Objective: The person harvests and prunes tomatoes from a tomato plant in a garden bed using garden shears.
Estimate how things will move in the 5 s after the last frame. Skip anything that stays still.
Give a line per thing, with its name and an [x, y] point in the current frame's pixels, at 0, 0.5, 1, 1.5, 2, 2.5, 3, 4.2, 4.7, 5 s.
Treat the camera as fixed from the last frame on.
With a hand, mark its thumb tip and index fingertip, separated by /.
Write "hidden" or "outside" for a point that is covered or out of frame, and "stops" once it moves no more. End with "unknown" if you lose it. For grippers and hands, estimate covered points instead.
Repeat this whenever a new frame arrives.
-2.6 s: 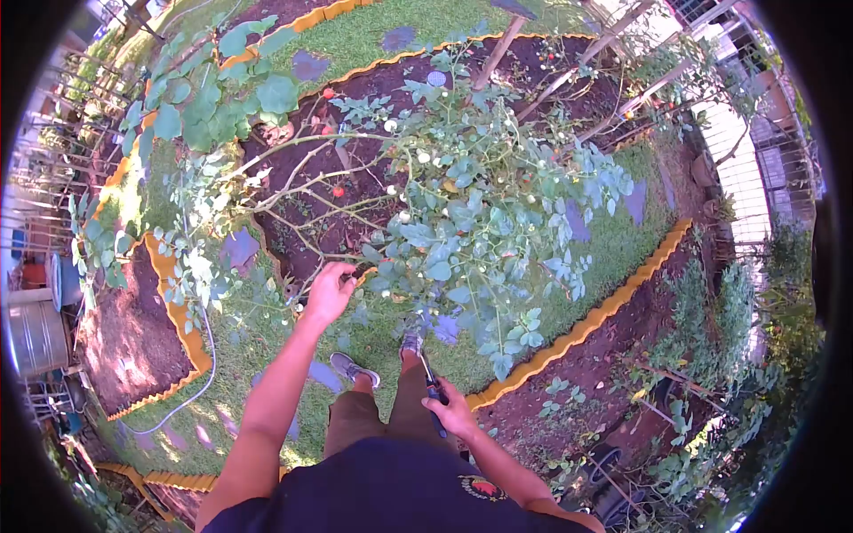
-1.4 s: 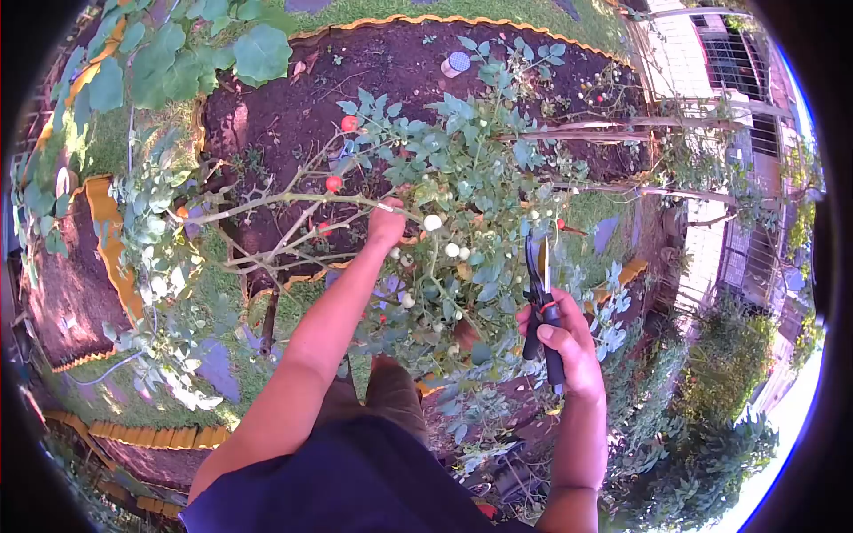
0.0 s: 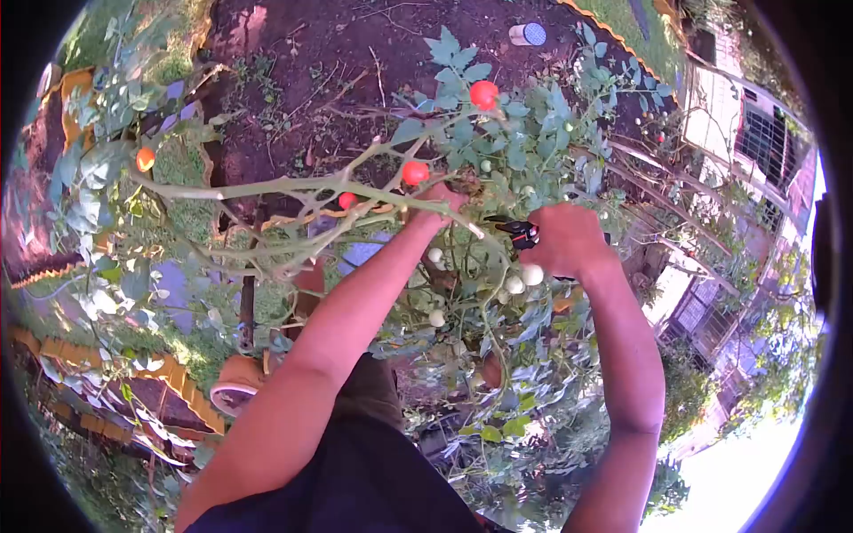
black-handled garden shears: [522, 235] [511, 228] [510, 230] [506, 230] [524, 234] [574, 251] [576, 270] [596, 462] [513, 442] [489, 441]
withered tomato leaf sprig: [465, 184] hidden hidden hidden hidden [438, 226] [418, 271] hidden hidden hidden
left hand: [466, 199]/[451, 183] [467, 206]/[451, 184] [470, 200]/[452, 177] [464, 196]/[449, 187] [443, 212]/[436, 200] [445, 241]/[438, 228] [431, 277]/[426, 265] [251, 518]/[211, 503] [333, 507]/[314, 497] [340, 497]/[327, 487]
right hand: [531, 258]/[544, 240] [528, 240]/[527, 231] [527, 242]/[530, 231] [523, 243]/[523, 230] [529, 259]/[542, 235] [569, 282]/[591, 252] [568, 297]/[589, 268] [584, 470]/[607, 455] [509, 451]/[518, 435] [435, 443]/[434, 446]

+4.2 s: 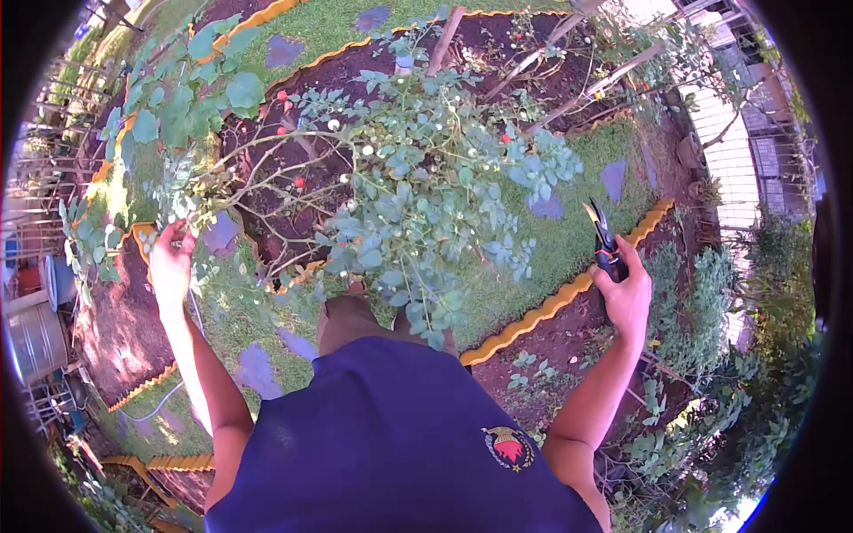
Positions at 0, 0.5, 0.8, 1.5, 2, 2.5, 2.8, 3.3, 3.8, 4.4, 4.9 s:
black-handled garden shears: [608, 253] [548, 334] [530, 354] [497, 388] [538, 372] [561, 356] [557, 352] [555, 346] [499, 321] [478, 322] [478, 317]
left hand: [190, 235]/[180, 222] [283, 365]/[266, 346] [319, 398]/[302, 376] [361, 447]/[354, 428] [490, 354]/[482, 340] [485, 276]/[476, 268] [452, 306]/[447, 296] [426, 326]/[421, 316] [423, 328]/[414, 316] [418, 328]/[417, 326] [412, 328]/[408, 325]
right hand: [597, 271]/[620, 238] [544, 344]/[554, 328] [492, 399]/[497, 406] [494, 395]/[502, 386] [536, 383]/[538, 370] [560, 362]/[560, 356] [556, 357]/[555, 352] [554, 352]/[555, 344] [500, 324]/[497, 319] [477, 324]/[474, 323] [487, 328]/[474, 312]

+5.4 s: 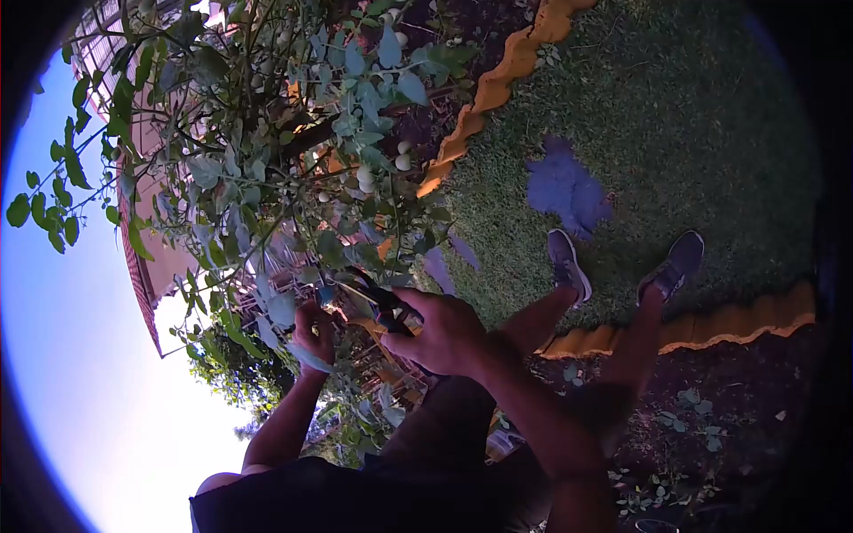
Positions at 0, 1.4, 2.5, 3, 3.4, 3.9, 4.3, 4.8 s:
black-handled garden shears: [386, 306] [319, 211] [686, 344] [651, 349] [696, 389] [612, 495] [652, 488] hidden
left hand: [321, 315]/[316, 306] [312, 319]/[306, 310] [524, 220]/[521, 200] [581, 298]/[588, 271] [481, 409]/[502, 379] [467, 446]/[474, 397] [479, 420]/[492, 374] [519, 387]/[519, 359]
right hand: [388, 341]/[397, 292] [305, 232]/[322, 210] [688, 341]/[684, 332] [647, 348]/[648, 343] [691, 387]/[694, 370] [588, 519]/[618, 483] [606, 525]/[688, 478] unknown

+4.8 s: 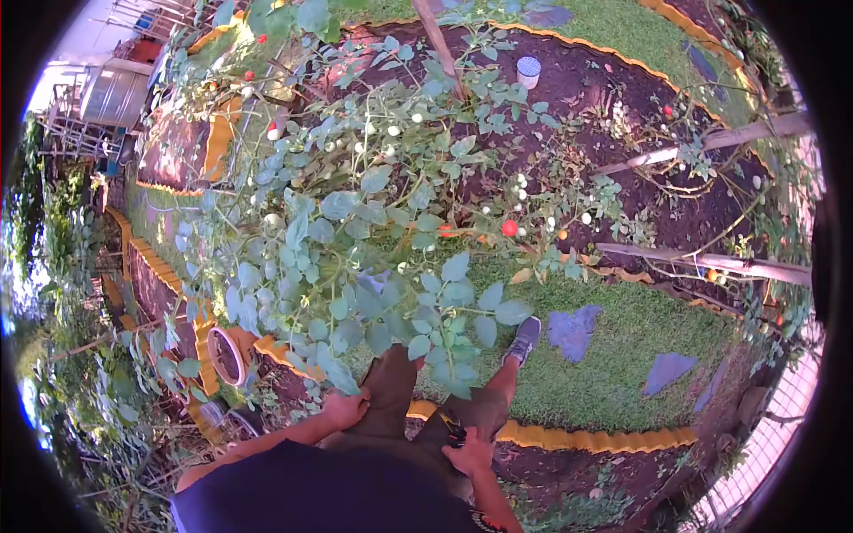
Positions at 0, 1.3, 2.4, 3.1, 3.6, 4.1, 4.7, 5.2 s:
black-handled garden shears: [456, 433] [500, 323] [463, 310] [458, 305] [458, 305] [451, 281] [396, 193] [380, 175]
left hand: [367, 408]/[365, 398] [426, 241]/[420, 237] [455, 259]/[459, 243] [394, 210]/[390, 200] [374, 162]/[370, 156] [361, 161]/[362, 160] [363, 172]/[360, 168] [357, 164]/[357, 163]
right hand: [446, 450]/[470, 431] [504, 335]/[507, 318] [471, 320]/[468, 304] [466, 316]/[468, 302] [465, 315]/[467, 301] [449, 295]/[453, 275] [386, 204]/[390, 185] [372, 183]/[381, 175]

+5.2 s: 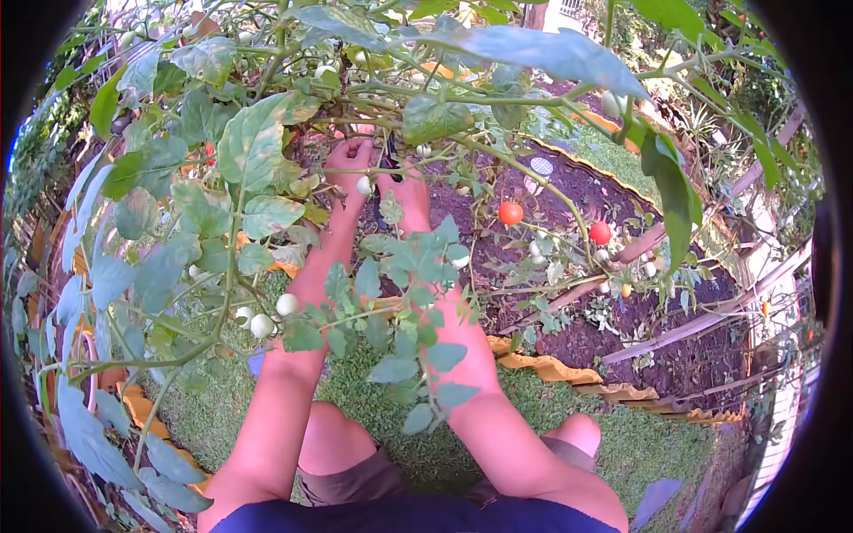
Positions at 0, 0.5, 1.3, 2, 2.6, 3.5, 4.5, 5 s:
black-handled garden shears: [393, 163] [391, 185] [412, 293] [434, 384] [446, 390] [475, 394] [500, 266] [486, 232]
left hand: [368, 139]/[367, 143] [356, 184]/[355, 185] [370, 200]/[376, 192] [443, 190]/[441, 178] [447, 215]/[442, 214] [433, 202]/[430, 191] [443, 186]/[427, 178] [466, 177]/[451, 154]
right hand: [379, 167]/[391, 168] [376, 197]/[396, 189] [389, 296]/[403, 275] [431, 403]/[424, 373] [448, 411]/[434, 385] [478, 412]/[460, 382] [497, 272]/[487, 258] [478, 237]/[471, 240]

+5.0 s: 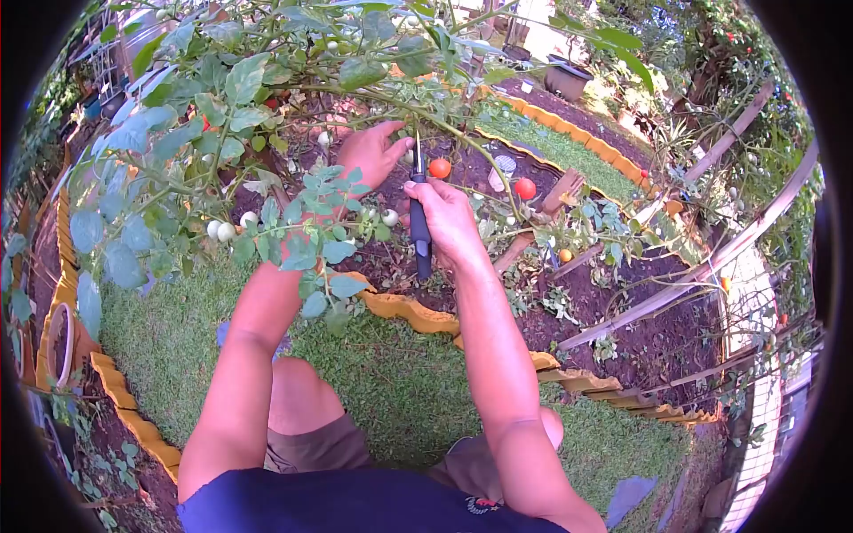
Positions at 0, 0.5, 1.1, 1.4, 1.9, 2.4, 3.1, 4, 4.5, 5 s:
black-handled garden shears: [418, 184] [413, 179] [421, 202] [419, 191] [415, 179] [422, 206] [409, 191] [420, 210] [417, 193] [421, 184]
left hand: [408, 144]/[398, 128] [402, 136]/[397, 130] [387, 147]/[391, 142] [384, 151]/[388, 146] [342, 180]/[343, 179] [356, 196]/[362, 193] [393, 153]/[392, 141] [366, 164]/[370, 161] [413, 179]/[423, 178] [419, 170]/[428, 168]
right hand: [410, 186]/[407, 193] [403, 181]/[408, 186] [414, 200]/[411, 207] [412, 183]/[411, 193] [408, 180]/[408, 188] [423, 185]/[421, 197] [401, 185]/[403, 200] [413, 201]/[412, 211] [419, 174]/[408, 193] [423, 167]/[416, 185]

